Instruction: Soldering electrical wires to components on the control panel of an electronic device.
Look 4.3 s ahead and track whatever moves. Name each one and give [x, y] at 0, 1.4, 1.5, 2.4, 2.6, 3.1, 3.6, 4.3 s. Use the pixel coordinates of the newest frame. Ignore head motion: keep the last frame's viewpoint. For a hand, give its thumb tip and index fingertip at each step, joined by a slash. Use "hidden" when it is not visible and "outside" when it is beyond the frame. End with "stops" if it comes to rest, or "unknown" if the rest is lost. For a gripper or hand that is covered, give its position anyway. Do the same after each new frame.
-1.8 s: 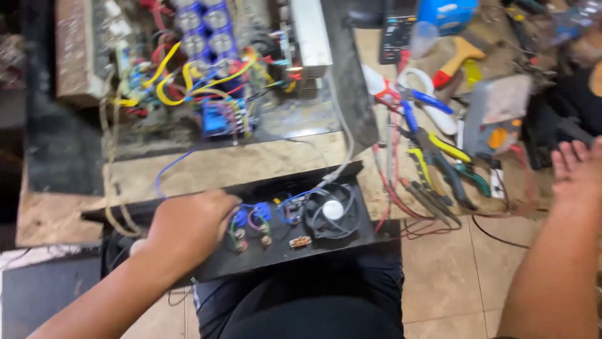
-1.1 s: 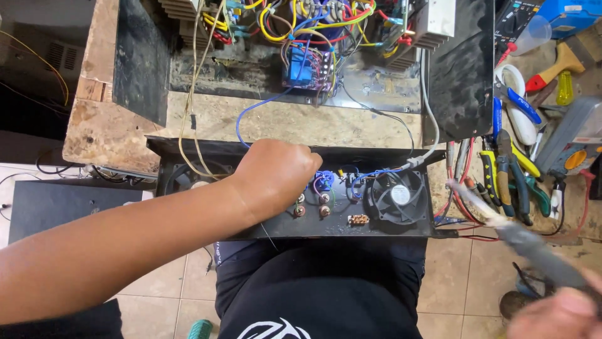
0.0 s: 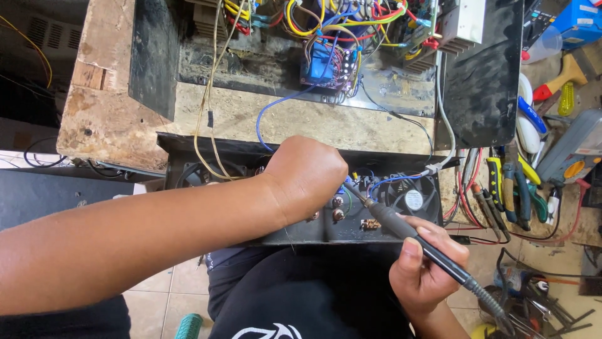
black soldering iron: [409, 235] [410, 236] [410, 237] [396, 238] [395, 236] [413, 244] [445, 248] [422, 243]
thin solder wire: [289, 240] [289, 238] [289, 238] [289, 239] [288, 239] [286, 238] [283, 235] [280, 251]
left hand: [303, 187]/[316, 192] [305, 184]/[318, 190] [301, 192]/[316, 192] [308, 184]/[318, 191] [308, 184]/[318, 190] [312, 178]/[320, 185] [336, 181]/[328, 174] [312, 186]/[314, 194]
right hand: [413, 242]/[429, 235] [413, 241]/[426, 234] [413, 242]/[426, 234] [401, 249]/[418, 241] [400, 249]/[417, 241] [427, 261]/[442, 253] [465, 268]/[477, 260] [431, 259]/[445, 250]

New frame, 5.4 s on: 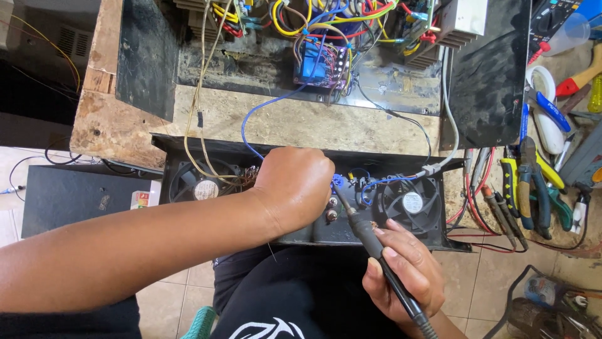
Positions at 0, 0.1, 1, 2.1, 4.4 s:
black soldering iron: [376, 250] [377, 249] [409, 258] [537, 279] hidden
thin solder wire: [272, 252] [272, 252] [272, 249] [266, 247] [246, 256]
left hand: [317, 183]/[312, 191] [317, 184]/[312, 191] [315, 184]/[309, 188] [316, 181]/[311, 189] [291, 184]/[284, 186]
right hand: [372, 268]/[390, 256] [374, 268]/[392, 258] [407, 278]/[429, 270] [543, 320]/[560, 299] outside

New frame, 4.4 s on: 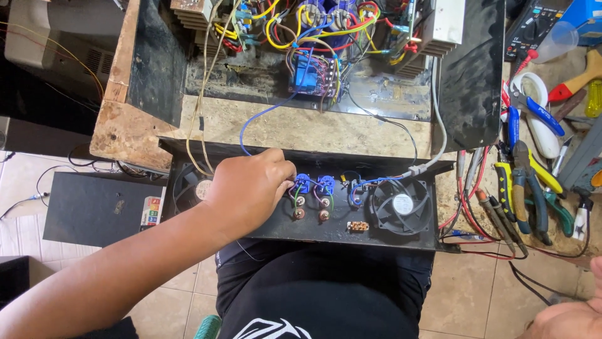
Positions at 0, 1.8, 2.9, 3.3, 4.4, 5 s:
silver craft knife: [561, 160] [561, 160] hidden hidden [590, 153] outside
long blue wire: [242, 137] [249, 135] [307, 150] [336, 141] [338, 139] [350, 131]
thin solder wire: [245, 250] [256, 260] hidden hidden hidden [331, 264]
left hand: [288, 183]/[282, 185] [293, 186]/[302, 182] [343, 202]/[352, 192] [354, 187]/[355, 180] [355, 168]/[349, 164] [374, 165]/[373, 164]
right hand: outside [570, 250]/outside [405, 222]/[422, 191] [582, 209]/[583, 200] [561, 160]/[557, 193] outside

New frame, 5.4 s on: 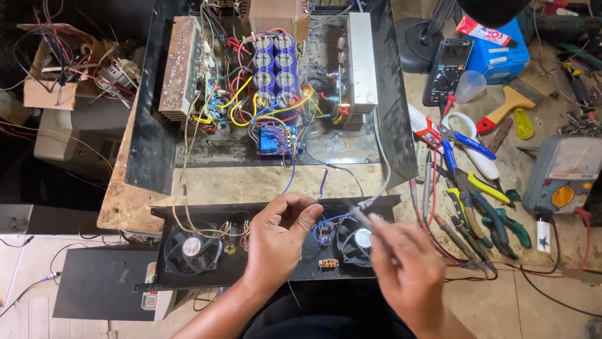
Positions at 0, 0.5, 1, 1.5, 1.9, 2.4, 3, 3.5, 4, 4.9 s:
silver craft knife: [369, 224] [343, 226] [334, 224] [330, 222] [329, 219] [330, 221] [336, 219] [342, 223] [338, 221] [327, 214]
long blue wire: [288, 186] [277, 191] [270, 193] [279, 190] [275, 190] [274, 186] [274, 178] [263, 190] [254, 194] [266, 184]
left hand: [319, 210]/[315, 207] [316, 212]/[315, 211] [312, 212]/[311, 206] [302, 205]/[304, 200] [306, 205]/[305, 198] [304, 205]/[305, 199] [313, 204]/[312, 209] [321, 208]/[317, 206] [310, 207]/[316, 204] [305, 196]/[301, 202]
right hand: [372, 241]/[374, 219] [354, 243]/[353, 224] [342, 242]/[343, 222] [338, 241]/[340, 222] [334, 239]/[339, 221] [335, 240]/[342, 223] [341, 237]/[348, 219] [347, 242]/[351, 224] [344, 243]/[346, 221] [334, 232]/[334, 214]

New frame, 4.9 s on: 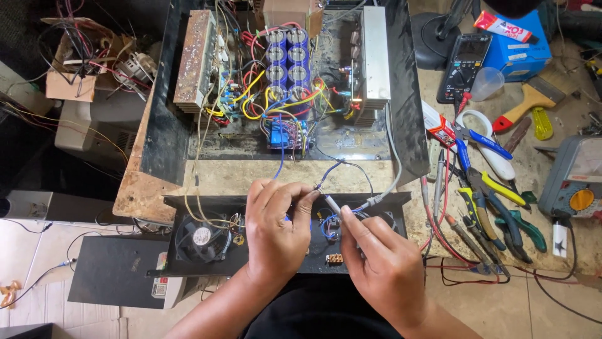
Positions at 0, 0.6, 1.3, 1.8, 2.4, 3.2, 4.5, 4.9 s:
silver craft knife: [336, 207] [336, 202] [346, 200] [379, 195] [343, 197] [516, 135] [474, 193] [474, 193]
long blue wire: [277, 175] [283, 173] [296, 174] [284, 173] [268, 187] [249, 194] [230, 193] [233, 191]
left hand: [314, 189]/[310, 194] [314, 192]/[313, 191] [317, 194]/[321, 195] [322, 195]/[324, 191] [319, 208]/[325, 204] [297, 213]/[300, 209] [271, 225]/[272, 226] [266, 221]/[269, 226]
right hand: [342, 226]/[343, 208] [340, 218]/[342, 205] [358, 214]/[355, 206] [365, 211]/[365, 191] [337, 208]/[351, 220] [490, 145]/[478, 151] [284, 204]/[294, 207] [284, 200]/[292, 203]

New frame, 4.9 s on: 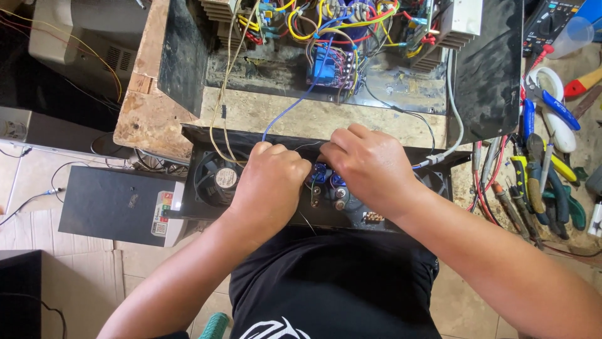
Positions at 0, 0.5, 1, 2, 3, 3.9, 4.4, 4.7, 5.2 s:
long blue wire: [266, 131] [268, 131] [267, 130] [269, 129] [270, 122] [280, 129] [281, 130] [294, 134] [299, 132]
thin solder wire: [307, 221] [314, 221] [314, 221] [317, 220] [317, 214] [325, 225] [327, 227] [316, 214] [315, 215]
left hand: [301, 171]/[302, 176] [302, 176]/[300, 180] [298, 180]/[297, 182] [306, 175]/[307, 178] [318, 166]/[321, 164] [337, 169]/[343, 169] [335, 187]/[347, 172] [316, 176]/[294, 156] [307, 159]/[305, 153]
right hand: [330, 148]/[337, 154] [329, 148]/[325, 153] [326, 147]/[319, 151] [341, 162]/[330, 163] [342, 167]/[338, 148] [354, 167]/[356, 169] [364, 167]/[361, 192] [374, 163]/[365, 169] [392, 153]/[374, 154]

